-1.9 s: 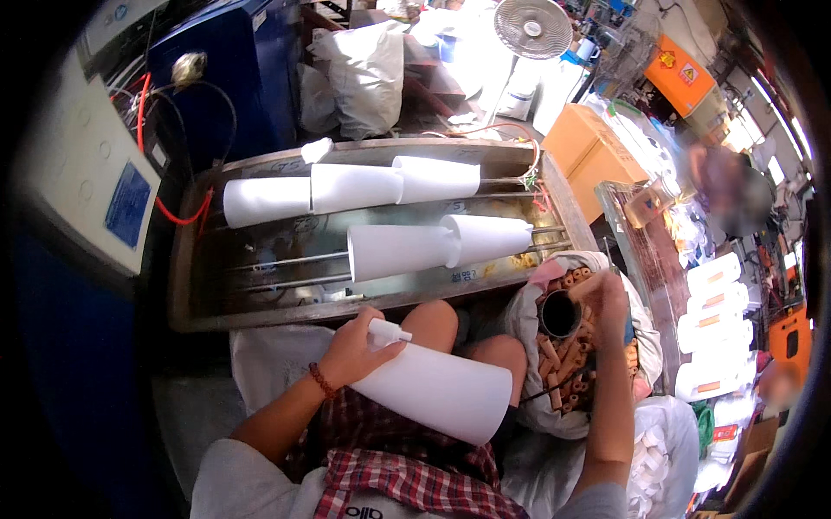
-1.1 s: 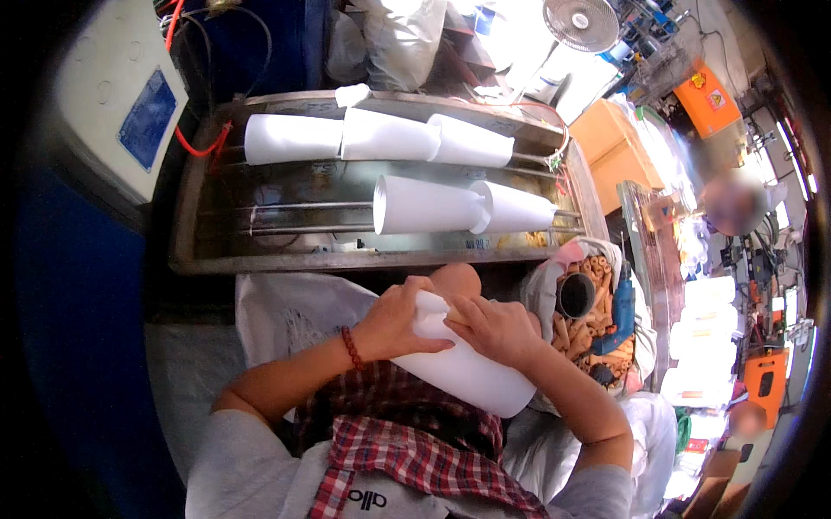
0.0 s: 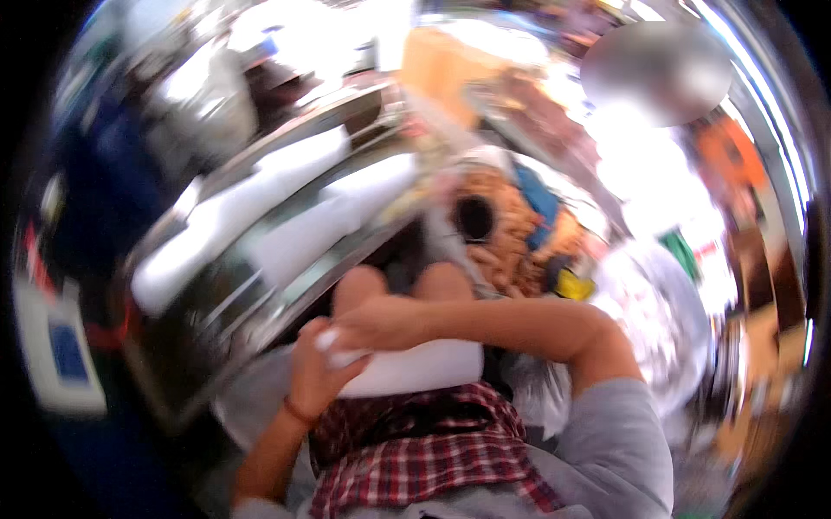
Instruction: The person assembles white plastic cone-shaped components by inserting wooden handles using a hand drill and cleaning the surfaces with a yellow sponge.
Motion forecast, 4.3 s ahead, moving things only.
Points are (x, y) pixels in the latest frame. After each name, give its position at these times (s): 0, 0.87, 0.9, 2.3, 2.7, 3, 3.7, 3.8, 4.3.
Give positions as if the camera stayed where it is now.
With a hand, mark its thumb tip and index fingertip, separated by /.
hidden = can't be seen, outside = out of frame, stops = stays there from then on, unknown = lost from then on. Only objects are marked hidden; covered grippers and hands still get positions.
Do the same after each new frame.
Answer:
white plastic cone-shaped jug: (413, 368) (356, 242) (352, 233) (275, 240) (276, 240) (264, 242) (283, 224) (307, 234) (407, 351)
wooden handle: hidden hidden hidden (284, 305) (282, 305) (275, 306) (264, 308) (261, 297) (372, 312)
white plastic lid: hidden (635, 291) (636, 291) (359, 240) (359, 233) (344, 239) (368, 270) (369, 306) hidden
blue electric drill: (535, 201) (535, 201) (535, 201) (535, 201) (535, 201) (535, 201) (535, 201) (535, 201) (521, 193)
left hand: (358, 363)/(325, 327) (290, 268)/(281, 257) (288, 266)/(282, 255) (304, 285)/(315, 282) (300, 285)/(308, 282) (294, 285)/(298, 282) (291, 299)/(274, 288) (286, 300)/(276, 288) (371, 320)/(362, 311)
right hand: (339, 349)/(345, 344) (624, 296)/(650, 291) (624, 295)/(651, 292) (378, 268)/(355, 221) (368, 262)/(366, 192) (361, 280)/(362, 194) (387, 275)/(370, 271) (405, 291)/(386, 282) (541, 217)/(532, 223)

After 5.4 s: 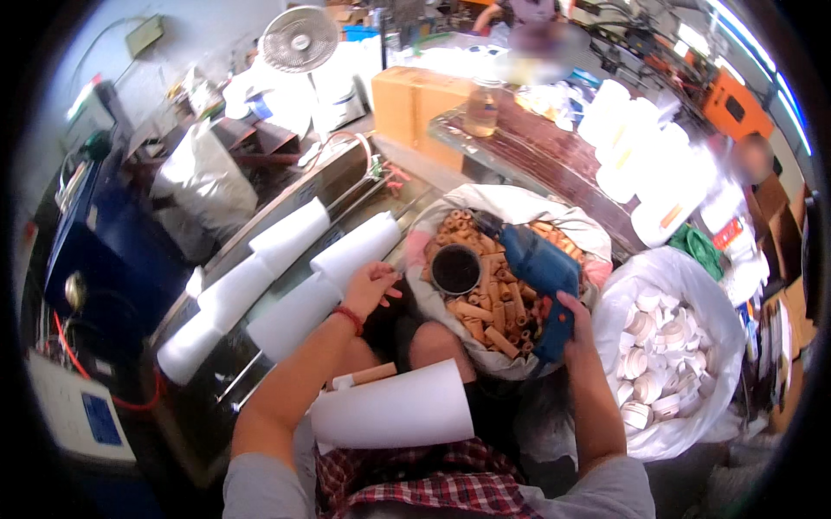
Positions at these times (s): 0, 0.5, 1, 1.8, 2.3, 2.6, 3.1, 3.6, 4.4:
white plastic cone-shaped jug: (393, 407) (393, 407) (393, 407) (393, 407) (391, 409) (373, 428) (340, 393) (343, 394) (370, 398)
wooden handle: (374, 374) (374, 374) (374, 374) (374, 374) (375, 373) (340, 390) (320, 346) (323, 345) (345, 360)
blue electric drill: (540, 266) (500, 322) (498, 328) (498, 329) (500, 328) (499, 327) (496, 340) (495, 343) (484, 348)
small dark screw: hidden (379, 290) (376, 295) (374, 296) (369, 300) (378, 313) (357, 344) (356, 351) hidden
left hand: (394, 276)/(394, 270) (366, 287)/(367, 285) (366, 287)/(369, 283) (366, 296)/(368, 293) (377, 371)/(360, 364) (347, 398)/(340, 393) (322, 351)/(319, 347) (326, 354)/(322, 352) (347, 380)/(338, 365)
right hand: (559, 291)/(545, 295) (527, 346)/(513, 344) (525, 349)/(512, 345) (525, 350)/(511, 346) (527, 348)/(513, 343) (530, 347)/(515, 349) (528, 355)/(510, 351) (528, 356)/(511, 348) (515, 364)/(503, 351)

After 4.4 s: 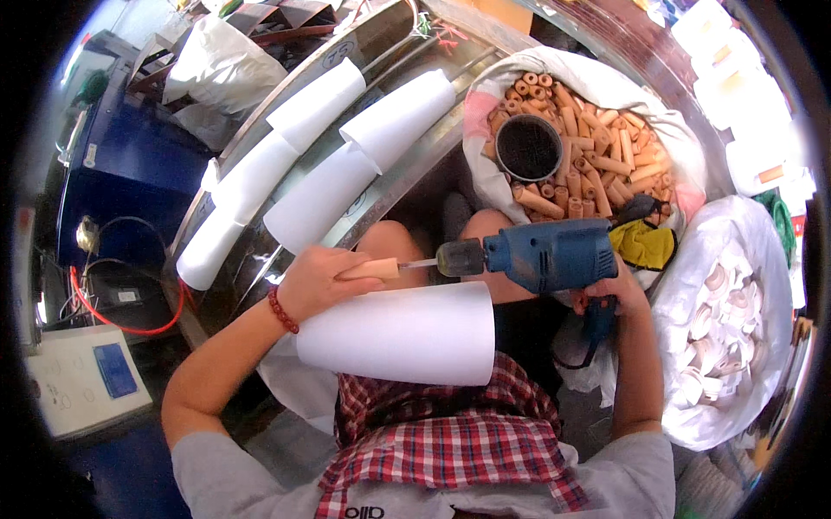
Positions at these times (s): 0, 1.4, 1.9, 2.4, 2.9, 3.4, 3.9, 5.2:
white plastic cone-shaped jug: (400, 333) (400, 447) (387, 382) (722, 121) (718, 120) (711, 117) (711, 117) hidden
wooden handle: (371, 270) (325, 440) (333, 328) (549, 217) (673, 144) (718, 115) (718, 115) hidden
blue electric drill: (552, 256) (613, 113) stops
left hand: (377, 287)/(367, 265) (340, 371)/(347, 317) (174, 331)/(189, 289) (238, 336)/(258, 333) (218, 330)/(227, 330) (205, 298)/(207, 302) (205, 310)/(205, 314) (230, 312)/(225, 321)
right hand: (591, 291)/(576, 268) (602, 152)/(603, 154) (363, 303)/(355, 281) (737, 121)/(734, 120) (721, 118)/(730, 119) (539, 191)/(531, 169) (394, 291)/(386, 286) (376, 273)/(370, 271)

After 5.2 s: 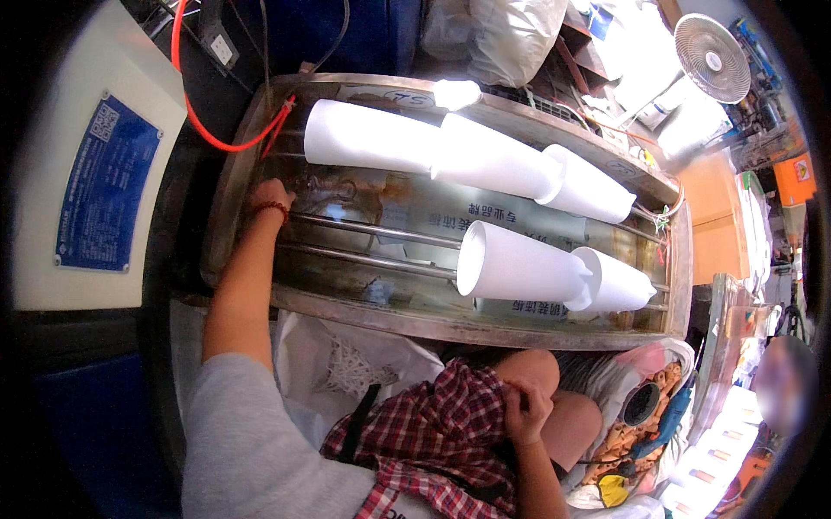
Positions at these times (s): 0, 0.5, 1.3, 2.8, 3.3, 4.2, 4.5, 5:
thin translucent hose: (293, 197) (297, 184) (329, 194) (395, 245) (393, 288) (377, 282) (290, 164) (277, 114)
left hand: (292, 194)/(276, 192) (284, 168)/(287, 170) (349, 191)/(356, 193) (407, 263)/(390, 253) (398, 305)/(375, 295) (378, 301)/(380, 291) (279, 179)/(289, 184) (279, 110)/(283, 123)
right hand: (514, 387)/(514, 383) (512, 387)/(514, 382) (506, 374)/(512, 360) (404, 251)/(406, 237) (404, 320)/(408, 283) (388, 307)/(389, 283) (375, 327)/(380, 287) (371, 336)/(380, 306)

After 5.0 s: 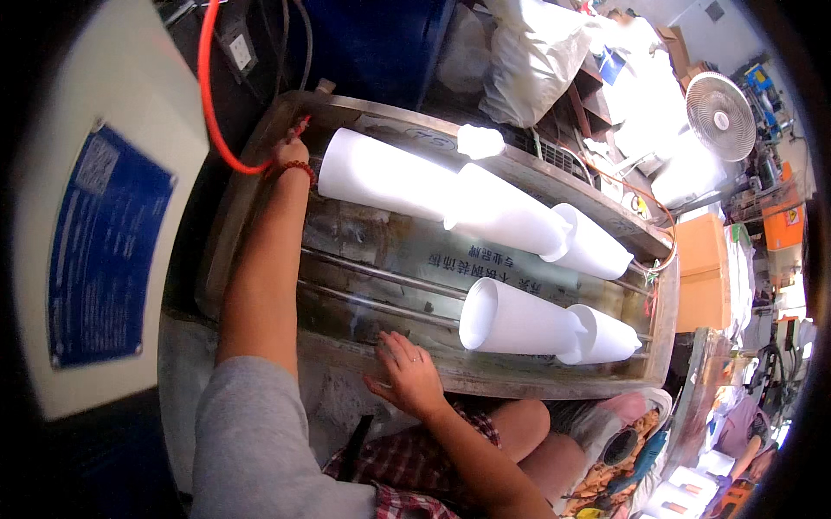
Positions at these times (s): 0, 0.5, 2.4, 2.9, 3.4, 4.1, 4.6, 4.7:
left hand: (291, 126)/(293, 140) (299, 120)/(289, 133) (294, 123)/(287, 132) (297, 119)/(287, 132) (383, 248)/(373, 249) (414, 257)/(410, 250) (416, 251)/(413, 247) (424, 251)/(415, 251)

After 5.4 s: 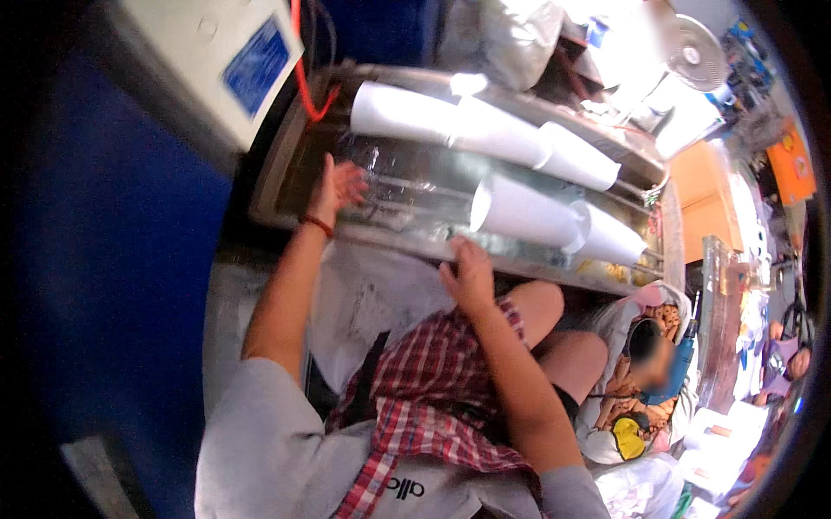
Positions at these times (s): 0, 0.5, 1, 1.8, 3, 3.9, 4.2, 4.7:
white plastic cone-shaped jug: hidden (277, 309) (267, 319) hidden (348, 306) (413, 183) (424, 189) (420, 193)
yellow and black work glove: (630, 436) (630, 436) (630, 436) (630, 436) (630, 436) (630, 429) (642, 426) (500, 294)
left hand: (320, 157)/(348, 167) (288, 345)/(272, 325) (318, 325)/(318, 299) (244, 281)/(239, 297) (308, 266)/(336, 273) (345, 148)/(361, 162) (368, 156)/(374, 179) (499, 290)/(502, 272)
right hand: (443, 266)/(452, 244) (456, 266)/(461, 250) (451, 274)/(454, 259) (437, 283)/(442, 269) (373, 363)/(366, 318) (617, 434)/(637, 427) (638, 443)/(642, 439) (525, 335)/(539, 313)

